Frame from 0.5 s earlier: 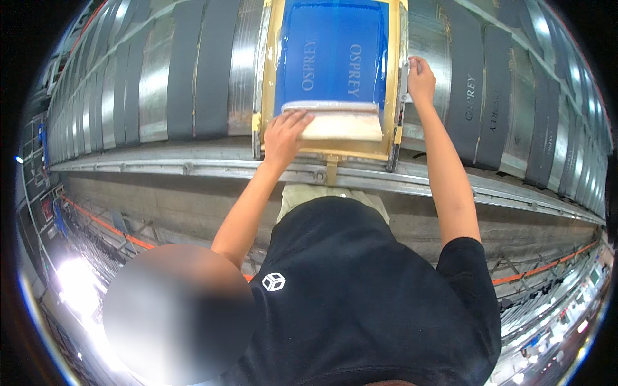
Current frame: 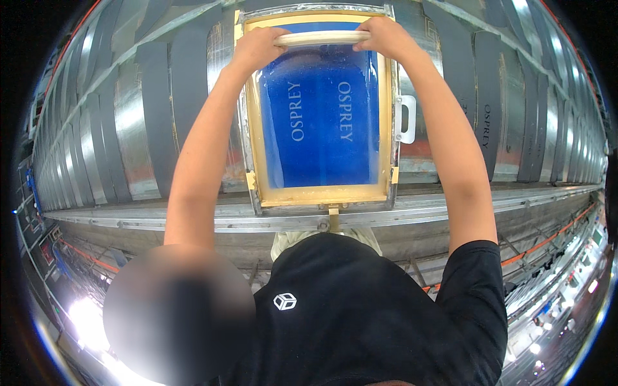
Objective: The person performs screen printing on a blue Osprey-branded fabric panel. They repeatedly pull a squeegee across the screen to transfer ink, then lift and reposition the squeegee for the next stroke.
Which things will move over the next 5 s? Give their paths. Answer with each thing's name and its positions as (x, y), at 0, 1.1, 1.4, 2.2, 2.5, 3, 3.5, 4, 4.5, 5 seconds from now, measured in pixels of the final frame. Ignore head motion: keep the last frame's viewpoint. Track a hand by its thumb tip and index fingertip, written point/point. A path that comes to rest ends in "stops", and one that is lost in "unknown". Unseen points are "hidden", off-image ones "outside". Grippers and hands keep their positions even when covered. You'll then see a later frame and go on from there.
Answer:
squeegee with pale wooden handle and orange blade: (323, 39) (324, 25) (330, 88) (324, 39) (326, 24) (330, 164) (337, 172) (222, 182) (206, 194) (195, 155)
blue printing screen with yellow-taped metal frame: (322, 112) (322, 112) (322, 112) (322, 112) (322, 112) (322, 112) (324, 93) (199, 119) (189, 129) (188, 126)
left hand: (280, 51)/(290, 40) (287, 38)/(288, 29) (285, 93)/(294, 85) (284, 49)/(289, 38) (287, 35)/(285, 24) (288, 165)/(300, 157) (300, 185)/(309, 168) (200, 201)/(200, 185) (179, 211)/(183, 195) (171, 170)/(175, 153)
right hand: (357, 51)/(358, 35) (357, 34)/(358, 26) (367, 96)/(365, 81) (360, 45)/(359, 33) (353, 33)/(360, 21) (367, 167)/(363, 151) (410, 78)/(409, 74) (274, 85)/(276, 80) (248, 99)/(253, 94) (250, 102)/(257, 92)

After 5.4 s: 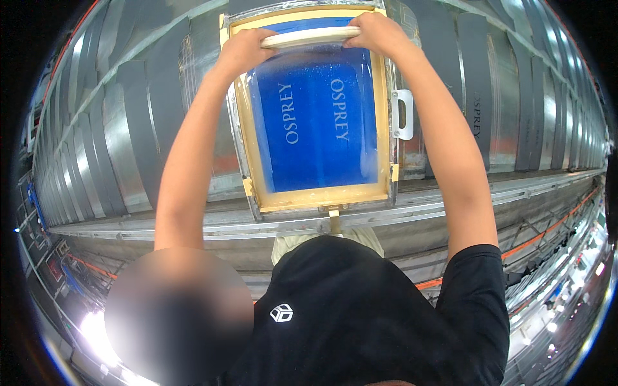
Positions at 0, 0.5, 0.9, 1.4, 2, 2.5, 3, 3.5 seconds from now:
squeegee with pale wooden handle and orange blade: (311, 38) (324, 167) (317, 74) (323, 78) (323, 114) (322, 28) (325, 172) (326, 179)
blue printing screen with yellow-taped metal frame: (313, 110) (313, 110) (313, 110) (313, 110) (313, 110) (313, 110) (313, 110) (314, 96)
left hand: (274, 52)/(279, 42) (284, 174)/(296, 158) (274, 87)/(283, 73) (281, 85)/(286, 75) (277, 126)/(289, 111) (281, 36)/(274, 32) (284, 181)/(296, 169) (289, 189)/(297, 174)
right hand: (348, 48)/(349, 32) (365, 170)/(357, 154) (355, 78)/(353, 64) (357, 81)/(355, 69) (363, 119)/(358, 102) (347, 36)/(358, 23) (362, 173)/(358, 159) (401, 69)/(401, 67)

